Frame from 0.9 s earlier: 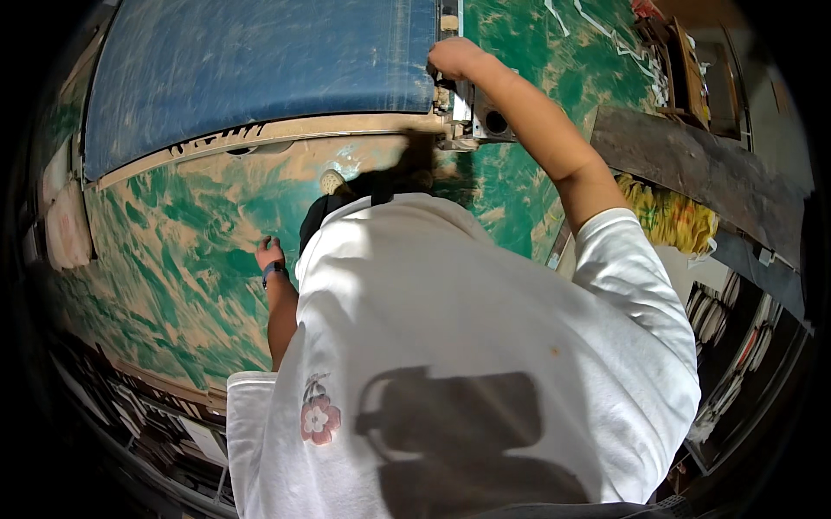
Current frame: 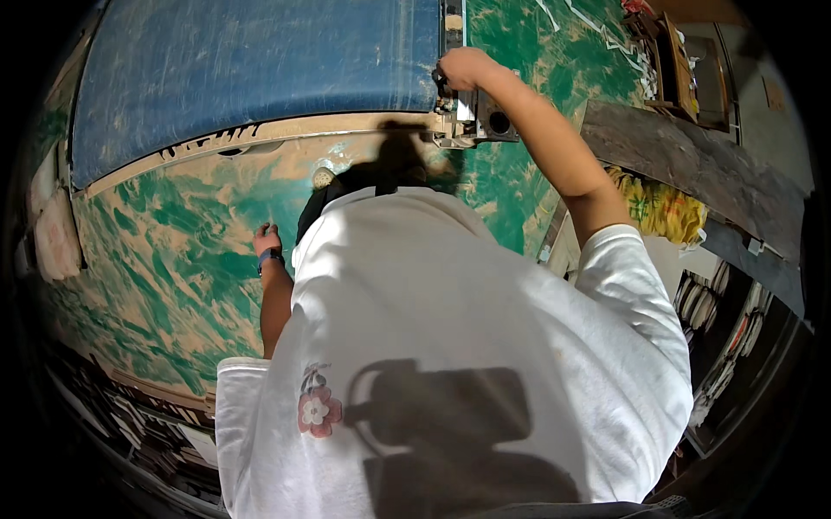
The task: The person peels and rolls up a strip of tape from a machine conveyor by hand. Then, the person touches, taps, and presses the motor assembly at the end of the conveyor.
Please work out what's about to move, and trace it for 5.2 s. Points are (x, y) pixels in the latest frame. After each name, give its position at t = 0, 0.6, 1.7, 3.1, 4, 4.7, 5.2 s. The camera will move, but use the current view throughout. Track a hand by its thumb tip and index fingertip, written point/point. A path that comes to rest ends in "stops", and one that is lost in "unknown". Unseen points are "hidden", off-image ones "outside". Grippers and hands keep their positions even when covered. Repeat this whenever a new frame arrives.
thin metal wrench: (439, 80) (436, 108) (447, 92) hidden hidden (450, 62) (438, 109)
left hand: (273, 227)/(268, 226) (263, 207)/(259, 205) (229, 184)/(228, 182) (249, 215)/(248, 216) (250, 210)/(250, 214) (256, 215)/(254, 215) (256, 208)/(254, 207)
right hand: (457, 77)/(455, 73) (436, 129)/(437, 127) (447, 106)/(452, 104) (449, 70)/(446, 66) (451, 80)/(448, 73) (460, 74)/(459, 71) (441, 130)/(443, 133)

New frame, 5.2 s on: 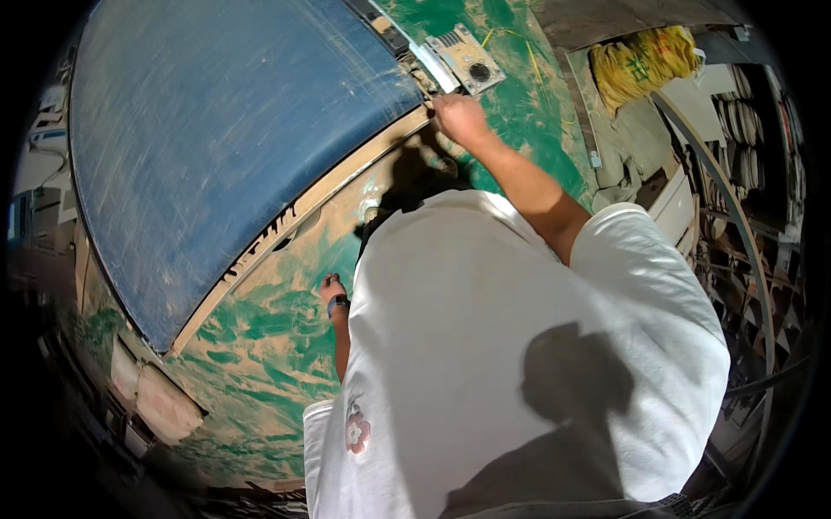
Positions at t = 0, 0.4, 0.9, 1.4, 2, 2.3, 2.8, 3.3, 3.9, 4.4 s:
thin metal wrench: (426, 96) (413, 69) (418, 49) (402, 59) (396, 72) (399, 62) (407, 66) (432, 107) stops
left hand: (334, 273)/(332, 273) (316, 272)/(315, 271) (346, 278)/(344, 278) (374, 281)/(369, 282) (384, 291)/(380, 293) (371, 282)/(364, 284) (374, 280)/(368, 281) (341, 273)/(337, 271) (284, 266)/(281, 264) (281, 274)/(277, 271)
right hand: (441, 111)/(445, 112) (422, 82)/(424, 82) (429, 43)/(426, 39) (416, 53)/(410, 54) (403, 60)/(399, 60) (406, 54)/(403, 54) (418, 58)/(415, 58) (451, 127)/(451, 122) (434, 129)/(438, 129) (430, 124)/(434, 127)

